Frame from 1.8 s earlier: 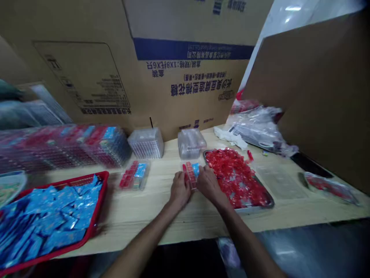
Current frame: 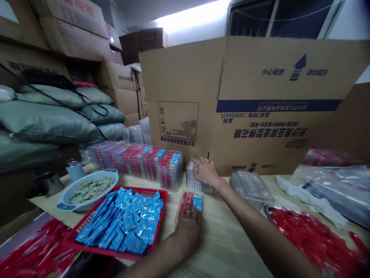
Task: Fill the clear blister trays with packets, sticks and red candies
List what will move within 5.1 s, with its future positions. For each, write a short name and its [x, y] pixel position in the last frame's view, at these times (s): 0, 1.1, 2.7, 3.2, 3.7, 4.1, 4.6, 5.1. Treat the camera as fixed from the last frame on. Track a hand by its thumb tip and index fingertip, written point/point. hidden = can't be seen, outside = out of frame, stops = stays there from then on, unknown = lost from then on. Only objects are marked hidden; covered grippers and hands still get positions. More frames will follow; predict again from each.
filled blister tray: [191, 204] [189, 178] stops
filled blister tray: [191, 212] [188, 183] hidden hidden hidden hidden hidden hidden
tall stack of clear trays: [199, 176] [222, 182] [225, 180] stops
thin bunch of nested clear trays: hidden hidden [264, 247] [287, 269] [277, 250] [247, 241] [248, 245] [288, 241]
left hand: [197, 225]/[201, 212] [192, 191]/[196, 187] [269, 252]/[262, 241] [285, 258]/[275, 259] [248, 229]/[240, 233] [250, 236]/[243, 235] [248, 228]/[245, 241] [217, 212]/[213, 222]
right hand: [196, 170]/[193, 161] [211, 180]/[208, 171] [255, 271]/[264, 231] unknown

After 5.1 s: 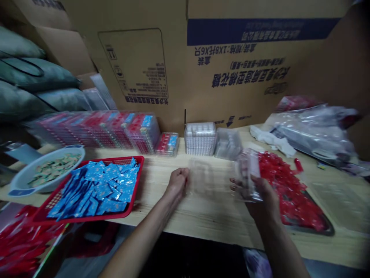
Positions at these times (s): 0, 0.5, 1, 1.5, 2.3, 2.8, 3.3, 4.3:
thin bunch of nested clear trays: [249, 176] [213, 192] [231, 178] [221, 181] [230, 194] [227, 196] [230, 134] hidden
clear blister tray: [202, 178] [231, 189] stops
clear blister tray: hidden hidden [183, 179] [195, 179] [204, 183] stops
clear blister tray: hidden hidden hidden hidden hidden hidden [168, 183] [177, 181]
left hand: [192, 167]/[188, 176] [208, 183]/[208, 190] [173, 175]/[167, 184] [205, 200]/[203, 184] [228, 196]/[222, 192] [221, 184]/[216, 187] [162, 172]/[159, 176] [134, 192]/[138, 177]
right hand: [254, 177]/[246, 172] [207, 196]/[211, 171] [227, 180]/[231, 158] [220, 182]/[224, 166] [226, 211]/[230, 179] [225, 195]/[226, 171] [223, 133]/[233, 126] [214, 192]/[212, 176]

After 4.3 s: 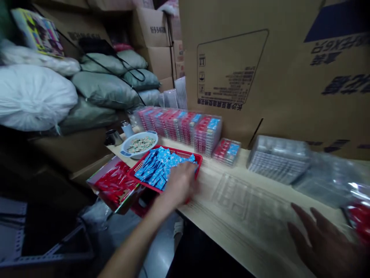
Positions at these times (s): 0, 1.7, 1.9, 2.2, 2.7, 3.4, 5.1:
blue packet: hidden [338, 228] [336, 231] [335, 235] [335, 224] hidden hidden
blue packet: hidden hidden hidden [230, 185] [275, 197] [271, 201] [271, 201]
blue packet: hidden hidden hidden [230, 187] [238, 182] stops
right hand: [287, 227]/[286, 205] outside/[369, 235] outside/[353, 245] [365, 253]/[354, 255] [335, 236]/[315, 222] [347, 229]/[328, 214] unknown

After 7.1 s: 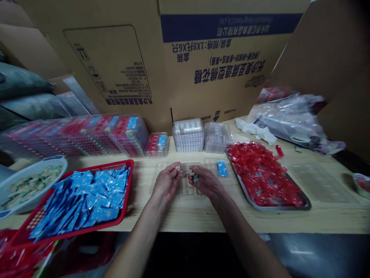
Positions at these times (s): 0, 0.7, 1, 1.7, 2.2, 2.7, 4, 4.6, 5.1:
bunch of small green-white sachets: [191, 175] [186, 176] [187, 180] [182, 176] [195, 183] [199, 183] [203, 190] [201, 193] [196, 193]
small green-white sachet: hidden hidden hidden [172, 174] [161, 185] [171, 189] stops
left hand: [180, 168]/[179, 163] [182, 174]/[181, 172] [178, 174]/[177, 169] [172, 179]/[173, 171] [158, 184]/[161, 182] [166, 189]/[172, 192] [159, 180]/[159, 180] [166, 185]/[170, 188] [189, 190]/[194, 191]
right hand: [191, 168]/[190, 168] [182, 172]/[183, 172] [183, 173]/[184, 173] [178, 178]/[172, 172] [194, 181]/[191, 177] [197, 182]/[194, 180] [200, 185]/[198, 181] [198, 191]/[195, 183] [190, 192]/[187, 186]

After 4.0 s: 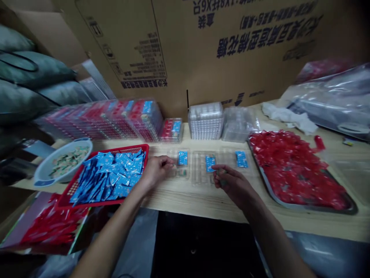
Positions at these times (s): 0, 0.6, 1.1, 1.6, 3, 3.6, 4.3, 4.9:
bunch of small green-white sachets: [219, 178] [217, 180] [210, 179] [213, 173] [224, 173] [210, 168] [198, 165] [199, 169]
left hand: [172, 164]/[172, 164] [179, 170]/[183, 172] [203, 177]/[208, 177] [192, 164]/[187, 161] [194, 169]/[194, 172] [207, 167]/[210, 162] [196, 168]/[198, 159] [198, 171]/[199, 163]
right hand: [216, 173]/[213, 168] [214, 178]/[210, 170] [205, 178]/[202, 172] [209, 169]/[205, 165] [226, 178]/[221, 163] [213, 173]/[210, 162] [214, 164]/[217, 166] [229, 171]/[224, 169]

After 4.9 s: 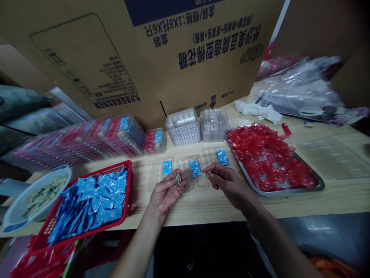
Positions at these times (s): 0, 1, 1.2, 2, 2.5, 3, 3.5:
bunch of small green-white sachets: [179, 178] [195, 178] [196, 178] [192, 173] [202, 181] stops
left hand: [178, 181]/[179, 172] [198, 179]/[196, 174] [199, 180]/[195, 174] [194, 174]/[193, 171] [197, 179]/[202, 183] [198, 180]/[200, 180] [197, 178]/[199, 179]
right hand: [206, 175]/[202, 173] [201, 179]/[191, 170] [201, 179]/[191, 172] [216, 171]/[210, 167] [229, 173]/[223, 171] [229, 181]/[219, 172] [226, 180]/[215, 174]

